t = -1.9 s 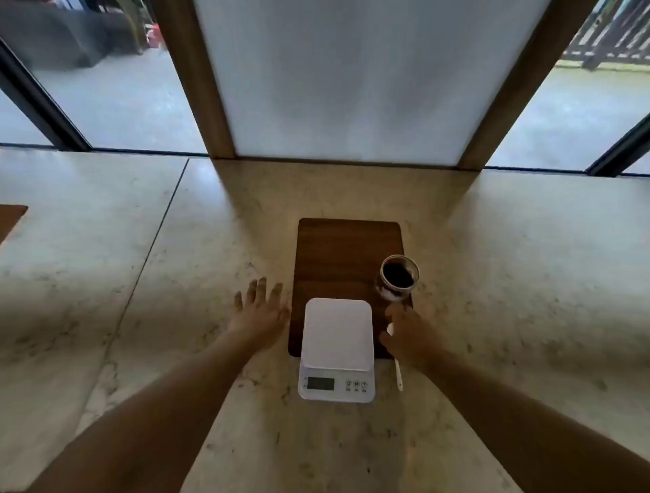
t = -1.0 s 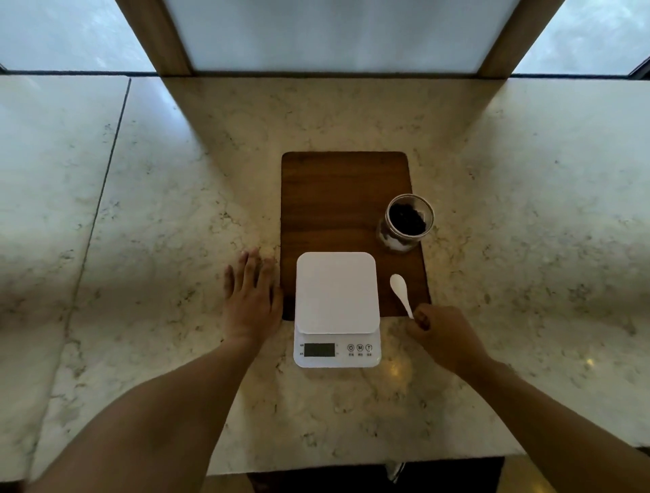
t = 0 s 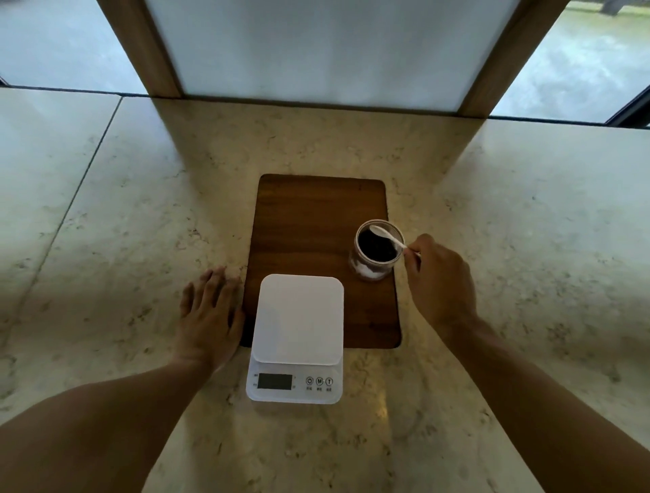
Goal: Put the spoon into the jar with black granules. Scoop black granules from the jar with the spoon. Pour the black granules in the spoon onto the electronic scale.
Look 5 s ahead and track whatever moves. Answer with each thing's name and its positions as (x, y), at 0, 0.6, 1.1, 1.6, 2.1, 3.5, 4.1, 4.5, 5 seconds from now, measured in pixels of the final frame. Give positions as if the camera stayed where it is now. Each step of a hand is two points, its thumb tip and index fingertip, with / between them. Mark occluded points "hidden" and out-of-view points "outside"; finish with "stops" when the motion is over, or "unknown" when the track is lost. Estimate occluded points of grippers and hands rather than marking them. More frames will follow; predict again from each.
white plastic spoon: (393, 240) (392, 238) (392, 251) (392, 244) (388, 253) (393, 249) (362, 271) (326, 312) (334, 294)
right hand: (406, 249)/(412, 255) (413, 240)/(415, 248) (412, 244)/(410, 252) (412, 241)/(414, 250) (405, 247)/(402, 260) (415, 249)/(410, 260) (388, 269)/(384, 283) (349, 309)/(345, 319) (361, 298)/(354, 302)

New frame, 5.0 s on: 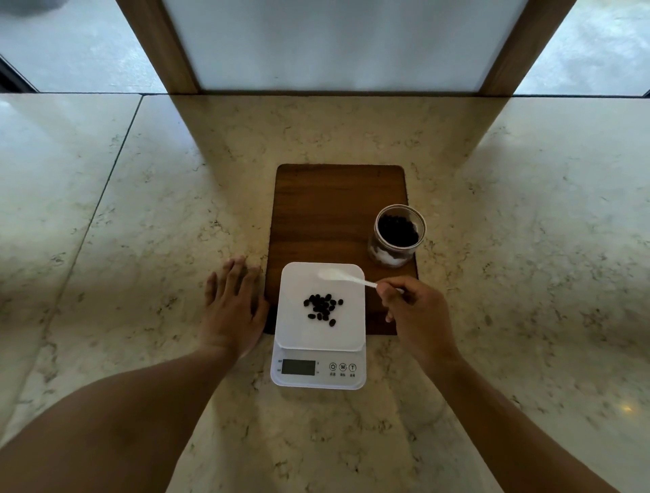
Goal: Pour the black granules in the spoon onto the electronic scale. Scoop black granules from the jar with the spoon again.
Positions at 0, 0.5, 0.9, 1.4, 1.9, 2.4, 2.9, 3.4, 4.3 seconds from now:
white plastic spoon: (355, 281) (421, 225) (403, 229) (417, 221) (417, 233) (414, 234) (411, 232) (410, 231) (405, 232)
right hand: (383, 283)/(377, 288) (444, 229)/(443, 232) (419, 233)/(417, 227) (441, 220)/(437, 221) (433, 221)/(432, 232) (429, 224)/(435, 244) (429, 225)/(430, 242) stops

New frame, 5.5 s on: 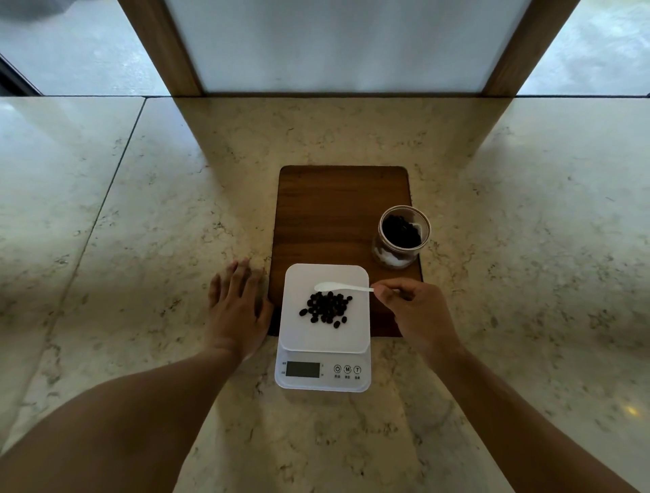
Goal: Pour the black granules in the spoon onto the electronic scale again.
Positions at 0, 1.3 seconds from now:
white plastic spoon: (349, 288) (399, 315)
right hand: (377, 285)/(372, 285) (402, 339)/(409, 351)

